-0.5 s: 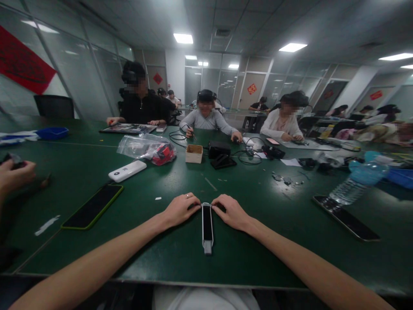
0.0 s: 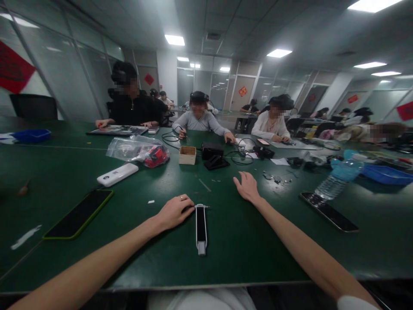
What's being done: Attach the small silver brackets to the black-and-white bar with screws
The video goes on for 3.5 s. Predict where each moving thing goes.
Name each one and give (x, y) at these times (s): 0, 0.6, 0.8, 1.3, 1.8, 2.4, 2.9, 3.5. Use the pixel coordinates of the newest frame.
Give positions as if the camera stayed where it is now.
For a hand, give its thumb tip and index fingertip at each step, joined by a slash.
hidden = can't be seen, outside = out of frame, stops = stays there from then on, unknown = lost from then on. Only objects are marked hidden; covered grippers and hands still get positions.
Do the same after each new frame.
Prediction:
small clear bag of screws: (268, 177) (268, 176) (265, 179) (257, 186) (244, 197) (237, 201) (247, 200) (248, 199)
right hand: (235, 178)/(239, 173) (271, 170)/(282, 171) (263, 170)/(270, 168) (250, 172)/(251, 169) (237, 196)/(237, 189) (231, 201)/(229, 198) (243, 192)/(241, 193) (249, 195)/(253, 199)

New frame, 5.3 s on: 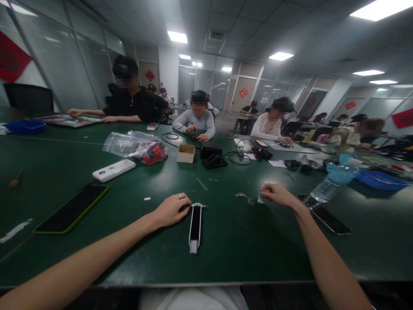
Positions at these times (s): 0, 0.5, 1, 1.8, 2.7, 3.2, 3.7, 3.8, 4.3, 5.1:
small silver bracket: hidden hidden hidden hidden hidden hidden (205, 197) (203, 197) (203, 205) (204, 206)

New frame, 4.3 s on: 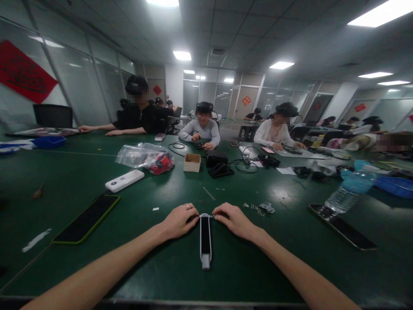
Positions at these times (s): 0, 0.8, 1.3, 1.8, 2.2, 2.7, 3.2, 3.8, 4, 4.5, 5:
black-and-white bar: (205, 239) (205, 239) (205, 239) (205, 239) (206, 239) (198, 240) (187, 236) (187, 236) (187, 235) (188, 235) (191, 241)
small silver bracket: (212, 215) (213, 216) (213, 216) (213, 215) (212, 216) (211, 221) (207, 229) (207, 231) (207, 231) (208, 228) (209, 221)
right hand: (216, 217)/(213, 216) (216, 218)/(212, 217) (217, 219)/(213, 217) (216, 218)/(212, 216) (215, 217)/(211, 215) (215, 222)/(212, 223) (211, 233)/(207, 232) (212, 235)/(208, 237) (212, 236)/(208, 238) (211, 233)/(208, 234) (210, 223)/(209, 222)

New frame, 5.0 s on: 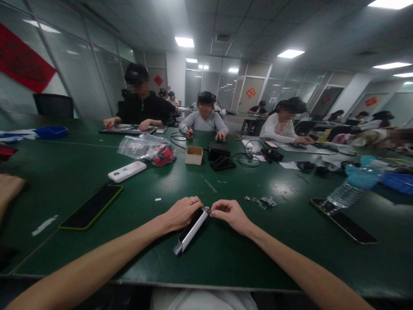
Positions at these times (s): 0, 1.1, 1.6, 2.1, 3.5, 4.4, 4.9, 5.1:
black-and-white bar: (192, 230) (210, 231) (210, 232) (214, 236) (209, 235) stops
small silver bracket: (210, 212) (214, 204) (213, 204) (213, 207) hidden hidden hidden hidden
left hand: (197, 211)/(202, 210) (199, 210)/(199, 209) (208, 205)/(204, 213) (212, 212)/(212, 216) (200, 213)/(202, 211) stops
right hand: (211, 214)/(210, 213) (215, 204)/(220, 206) (215, 205)/(219, 205) (215, 206)/(217, 208) (214, 216)/(212, 214) (231, 201)/(234, 199) (256, 198)/(253, 197) (257, 197)/(255, 200)

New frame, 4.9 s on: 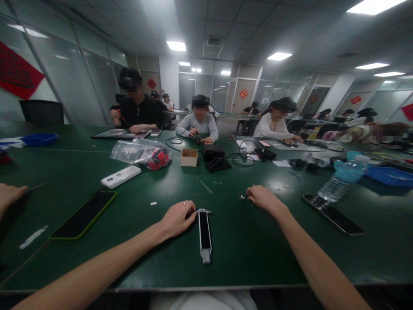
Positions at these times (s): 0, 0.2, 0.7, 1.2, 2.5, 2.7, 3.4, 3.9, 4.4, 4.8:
left hand: (196, 213)/(195, 214) (196, 213)/(195, 214) (196, 214)/(195, 214) (196, 214)/(195, 214) (195, 212)/(197, 208) (201, 218)/(203, 214) (192, 212)/(192, 214) (193, 212)/(191, 214) (195, 211)/(195, 212) (197, 213)/(197, 211)
right hand: (251, 197)/(248, 197) (252, 196)/(250, 199) (252, 198)/(251, 201) (251, 198)/(253, 203) (224, 203)/(223, 203) (211, 217)/(209, 217) (214, 211)/(212, 210) (212, 215)/(210, 214) (212, 213)/(211, 213) (213, 212)/(211, 213)

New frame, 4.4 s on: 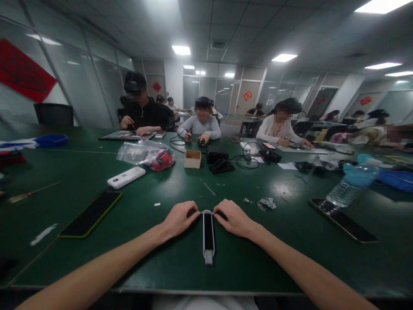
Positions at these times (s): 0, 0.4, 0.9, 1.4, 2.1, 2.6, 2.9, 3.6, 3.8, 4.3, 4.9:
right hand: (216, 216)/(215, 215) (216, 215)/(215, 215) (217, 215)/(214, 216) (215, 216)/(214, 216) (216, 216)/(214, 217) (215, 217)/(214, 216) (234, 202)/(231, 201) (266, 205)/(263, 206) (267, 208)/(264, 206) (266, 208)/(266, 207) (264, 211)/(265, 210)

